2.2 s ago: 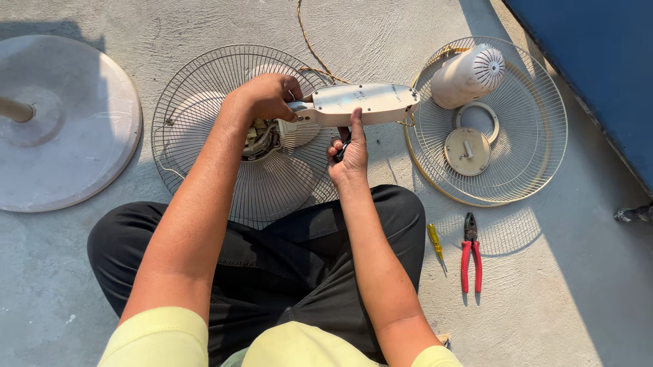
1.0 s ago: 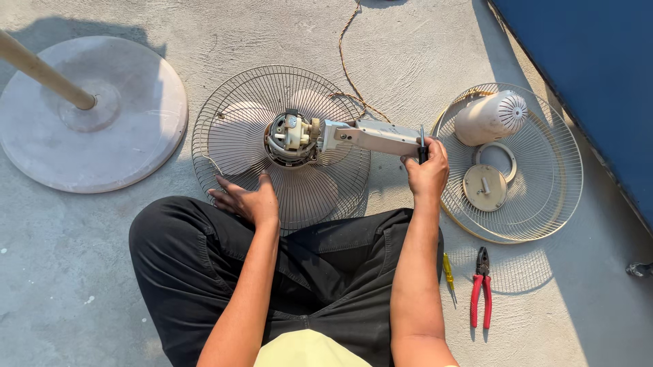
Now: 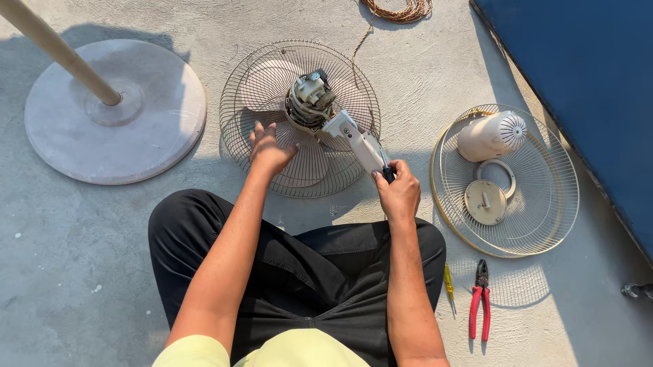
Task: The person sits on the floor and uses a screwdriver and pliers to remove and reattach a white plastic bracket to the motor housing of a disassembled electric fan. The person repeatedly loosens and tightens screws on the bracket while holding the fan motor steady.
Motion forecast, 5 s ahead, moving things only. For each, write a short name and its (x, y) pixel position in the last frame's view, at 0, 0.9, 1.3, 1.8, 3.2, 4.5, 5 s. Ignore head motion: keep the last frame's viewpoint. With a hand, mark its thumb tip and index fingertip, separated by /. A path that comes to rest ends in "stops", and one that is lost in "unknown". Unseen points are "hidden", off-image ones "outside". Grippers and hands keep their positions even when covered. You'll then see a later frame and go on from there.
fan head with motor, grille and white bracket arm: (310, 106) (319, 111) (298, 101) (311, 105) (296, 106) stops
black-handled screwdriver: (387, 171) (417, 167) (415, 181) (366, 173) (282, 164) (287, 160) (285, 160)
left hand: (298, 150)/(272, 124) (381, 160)/(370, 166) (333, 154)/(329, 164) (269, 140)/(265, 150) (257, 133)/(258, 124) stops
right hand: (376, 173)/(389, 168) (403, 166)/(409, 162) (413, 167)/(415, 161) (358, 178)/(361, 167) (270, 154)/(270, 141) stops

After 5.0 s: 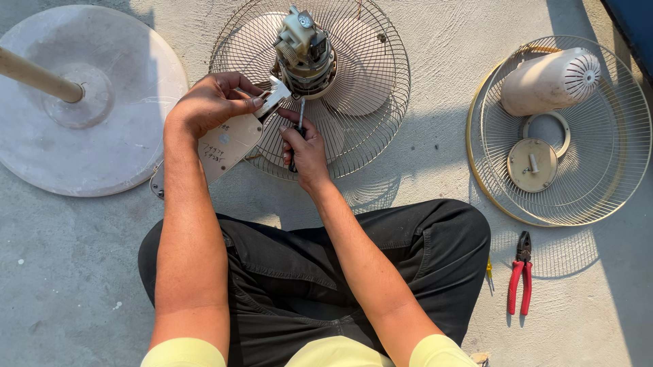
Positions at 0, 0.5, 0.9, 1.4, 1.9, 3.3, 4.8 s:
right hand: (284, 128)/(281, 113) (285, 127)/(282, 113) (287, 112)/(280, 118) (279, 114)/(283, 112) (289, 114)/(282, 122) (283, 118)/(285, 118) (279, 118)/(283, 117)

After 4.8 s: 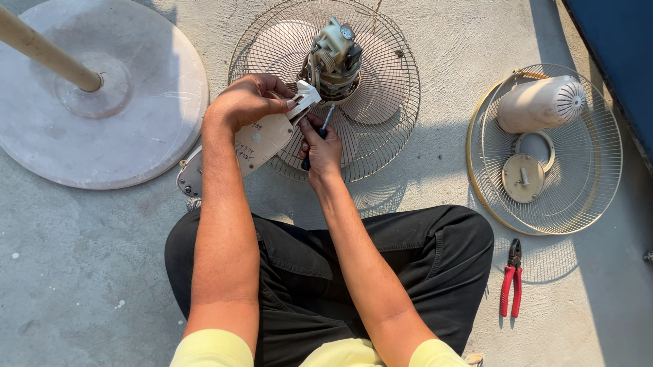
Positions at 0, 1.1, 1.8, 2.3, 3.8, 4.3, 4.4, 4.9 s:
black-handled screwdriver: (320, 134) (430, 131) (412, 137) (317, 146) (312, 142) (313, 135) (315, 133) (334, 149)
left hand: (292, 108)/(288, 96) (302, 138)/(286, 100) (300, 127)/(291, 100) (286, 111)/(295, 99) (286, 115)/(292, 93) (286, 115)/(293, 93) (287, 115)/(292, 94) (297, 131)/(287, 116)
right hand: (302, 119)/(303, 118) (425, 139)/(428, 134) (402, 123)/(398, 124) (302, 127)/(301, 129) (302, 122)/(296, 124) (301, 117)/(298, 120) (301, 119)/(299, 122) (334, 143)/(332, 130)

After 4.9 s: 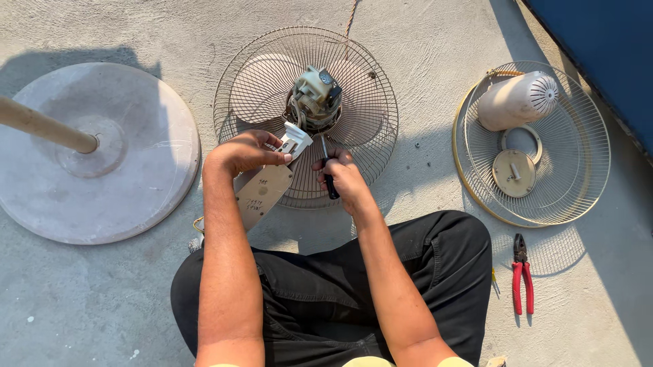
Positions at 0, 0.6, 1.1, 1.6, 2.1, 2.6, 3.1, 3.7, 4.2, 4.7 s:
black-handled screwdriver: (328, 171) (327, 124) (280, 113) (274, 114) (270, 115) (253, 112) (258, 110) (245, 109) (249, 88) hidden
left hand: (290, 160)/(278, 147) (286, 159)/(285, 147) (280, 153)/(284, 146) (279, 155)/(283, 147) (279, 154)/(285, 147) (283, 163)/(283, 152) (287, 180)/(282, 162) (283, 179)/(280, 161) (277, 164)/(274, 156) (273, 160)/(271, 137)
right hand: (327, 165)/(323, 153) (321, 135)/(327, 115) (274, 115)/(270, 84) (267, 115)/(258, 87) (266, 117)/(251, 87) (247, 123)/(234, 101) (243, 124)/(240, 104) (232, 109)/(240, 114) (224, 76)/(235, 90) (211, 97)/(224, 101)

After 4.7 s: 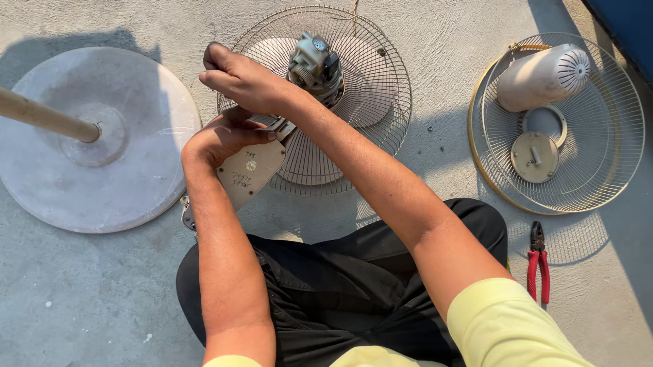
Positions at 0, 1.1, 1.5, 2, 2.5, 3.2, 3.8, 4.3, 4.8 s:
fan head with motor, grille and white bracket arm: (315, 77) (316, 77) (314, 79) (310, 78) (309, 86) (315, 90) (317, 88) (321, 87) (323, 89)
black-handled screwdriver: hidden (260, 109) (281, 110) (312, 111) (349, 112) (322, 138) (325, 133) (325, 132) (316, 133)
left hand: (271, 140)/(269, 116) (271, 146)/(270, 121) (271, 144)/(267, 121) (270, 144)/(270, 124) (283, 152)/(271, 122) (292, 155)/(278, 126) (286, 164)/(272, 139) (289, 159)/(266, 152) (294, 152)/(274, 143)
right hand: (201, 74)/(216, 78) (229, 77)/(234, 65) (212, 88)/(204, 75) (217, 78)/(212, 65) (341, 93)/(339, 84) (308, 129)/(304, 126) (308, 129)/(306, 127) (300, 139)/(313, 119) (297, 138)/(312, 119)

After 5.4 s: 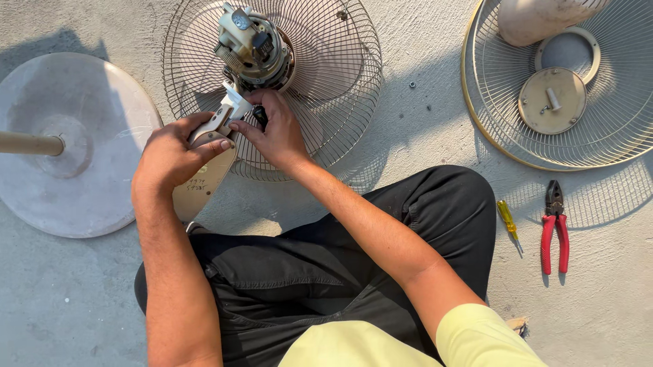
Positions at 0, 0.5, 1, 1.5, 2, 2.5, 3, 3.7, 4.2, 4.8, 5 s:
fan head with motor, grille and white bracket arm: (257, 57) (254, 58) (248, 57) (249, 56) (259, 56) (260, 55) (271, 36) (282, 49) (225, 129) (222, 161) (222, 161)
black-handled screwdriver: (260, 115) (264, 110) (259, 112) (266, 105) (285, 97) (354, 139) (404, 128) (392, 152) (388, 94) (414, 166) (362, 214)
left hand: (229, 149)/(210, 119) (219, 157)/(213, 117) (223, 157)/(214, 122) (233, 164)/(217, 137) (246, 160)/(231, 137) (251, 143)/(239, 119) (335, 98)/(333, 104) (287, 19)/outside (213, 90)/(193, 80) (285, 169)/(287, 160) (326, 167)/(356, 160)
right hand: (232, 120)/(248, 100) (241, 109)/(245, 105) (235, 118)/(242, 104) (240, 117)/(245, 106) (257, 110)/(264, 99) (329, 153)/(336, 134) (386, 101)/(385, 91) (357, 190)/(391, 111) (387, 147)/(363, 79) (410, 163)/(426, 146) (353, 223)/(375, 220)

